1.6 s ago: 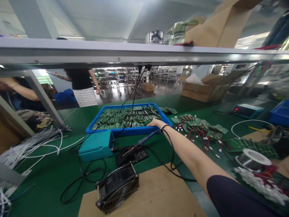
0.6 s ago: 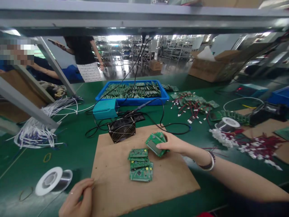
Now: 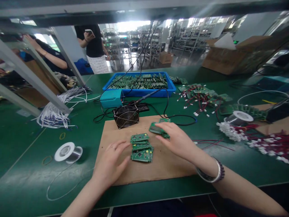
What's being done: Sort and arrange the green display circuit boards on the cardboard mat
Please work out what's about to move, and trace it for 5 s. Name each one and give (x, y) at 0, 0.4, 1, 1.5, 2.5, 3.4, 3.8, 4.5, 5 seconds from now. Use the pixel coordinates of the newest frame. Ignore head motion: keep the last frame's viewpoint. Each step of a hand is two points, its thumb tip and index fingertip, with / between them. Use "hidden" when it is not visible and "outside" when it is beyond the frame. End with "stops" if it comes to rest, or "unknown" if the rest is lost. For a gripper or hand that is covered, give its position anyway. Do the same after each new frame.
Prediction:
bunch of green display circuit boards: (141, 148) (142, 144) (138, 150) (134, 149) (136, 150) (131, 151) (146, 155) (124, 156) (123, 152)
green display circuit board: hidden hidden (144, 150) (156, 150) (155, 153) (153, 151) (158, 150) (146, 152) (147, 152)
green display circuit board: hidden hidden hidden hidden (153, 145) (152, 149) (156, 150) hidden hidden
left hand: (127, 155)/(130, 144) (142, 152)/(143, 135) (133, 136)/(135, 141) (128, 150)/(130, 132) (134, 158)/(134, 135) (136, 156)/(138, 134) (151, 165)/(155, 137) (129, 168)/(129, 142) (126, 159)/(121, 139)
right hand: (158, 136)/(153, 126) (152, 149)/(150, 133) (148, 147)/(147, 141) (155, 137)/(153, 135) (160, 147)/(159, 144) (153, 162)/(146, 140) (157, 161)/(150, 137) (147, 164)/(141, 151) (149, 162)/(143, 151)

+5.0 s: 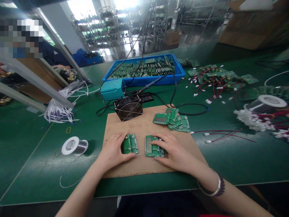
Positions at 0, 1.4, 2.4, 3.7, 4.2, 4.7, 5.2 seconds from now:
stack of green circuit boards: (174, 120) (174, 120) (174, 120) (174, 120) (174, 120) (176, 120) (184, 123)
bunch of green display circuit boards: (131, 144) (154, 146) (160, 146) (148, 149) (151, 149) (145, 149) (145, 149)
green display circuit board: (154, 146) (164, 146) (166, 144) hidden hidden hidden hidden
green display circuit board: (161, 119) (161, 119) (161, 119) (167, 129) (172, 141) (170, 149) (171, 154)
left hand: (133, 153)/(127, 133) (150, 157)/(153, 130) (155, 156)/(159, 134) (158, 156)/(162, 136) (157, 154)/(160, 132) (162, 161)/(162, 135) (164, 161)/(173, 138)
right hand: (157, 156)/(150, 145) (160, 156)/(155, 132) (166, 152)/(157, 130) (168, 134)/(161, 120) (174, 148)/(168, 137) (178, 118)/(178, 110) (188, 131)/(181, 124)

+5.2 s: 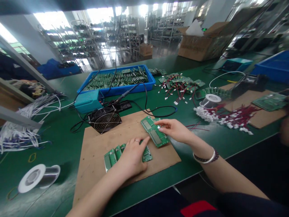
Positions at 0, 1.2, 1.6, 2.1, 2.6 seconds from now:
green display circuit board: (158, 136) (161, 136) (153, 146) (154, 146) hidden
green display circuit board: hidden (150, 124) (150, 124) (152, 119) (157, 141)
left hand: (142, 163)/(148, 138) (150, 156)/(149, 130) (150, 157)/(150, 132) (153, 154)/(151, 132) (152, 153)/(149, 130)
right hand: (158, 129)/(152, 125) (162, 134)/(160, 131) (154, 143)/(153, 139) (154, 121)/(152, 119) (161, 145)/(157, 134)

